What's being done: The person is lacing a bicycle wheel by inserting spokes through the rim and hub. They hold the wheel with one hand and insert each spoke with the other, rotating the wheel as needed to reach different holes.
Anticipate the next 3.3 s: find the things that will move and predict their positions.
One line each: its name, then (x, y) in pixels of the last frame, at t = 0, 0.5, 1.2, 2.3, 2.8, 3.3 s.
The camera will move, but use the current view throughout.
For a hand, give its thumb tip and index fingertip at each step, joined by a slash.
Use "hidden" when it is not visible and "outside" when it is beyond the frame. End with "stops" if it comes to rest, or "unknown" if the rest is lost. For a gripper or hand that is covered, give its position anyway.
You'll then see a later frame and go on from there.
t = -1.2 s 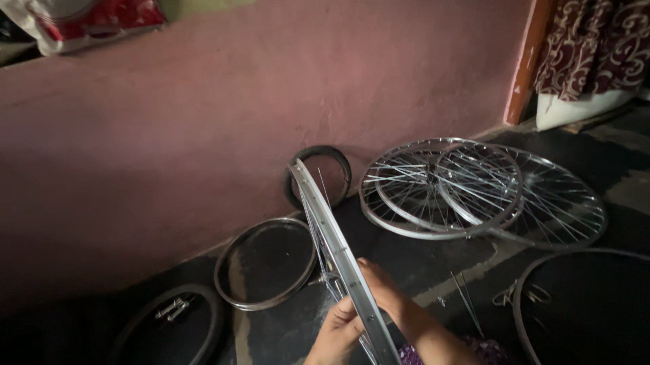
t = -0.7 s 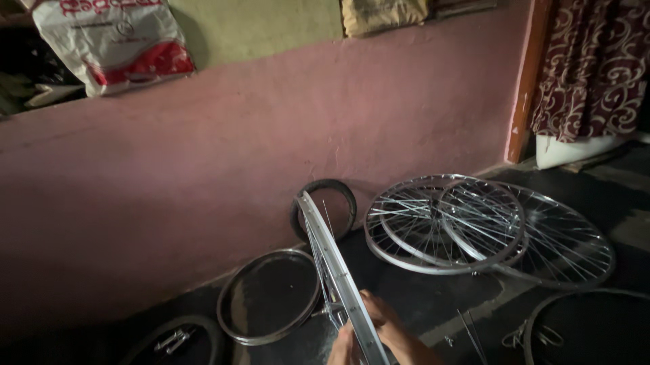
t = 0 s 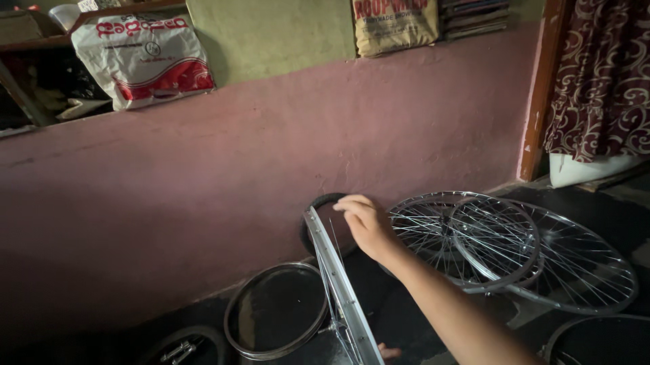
partly laced silver bicycle wheel: (342, 309) (343, 299) (315, 306) (321, 322) stops
left hand: outside/(394, 348) (380, 354)/(386, 331) (348, 346)/(341, 313) outside/(319, 344) outside/(309, 343) outside/(293, 356)
right hand: (351, 212)/(341, 208) (325, 216)/(318, 217) (375, 294)/(373, 274) outside outside outside

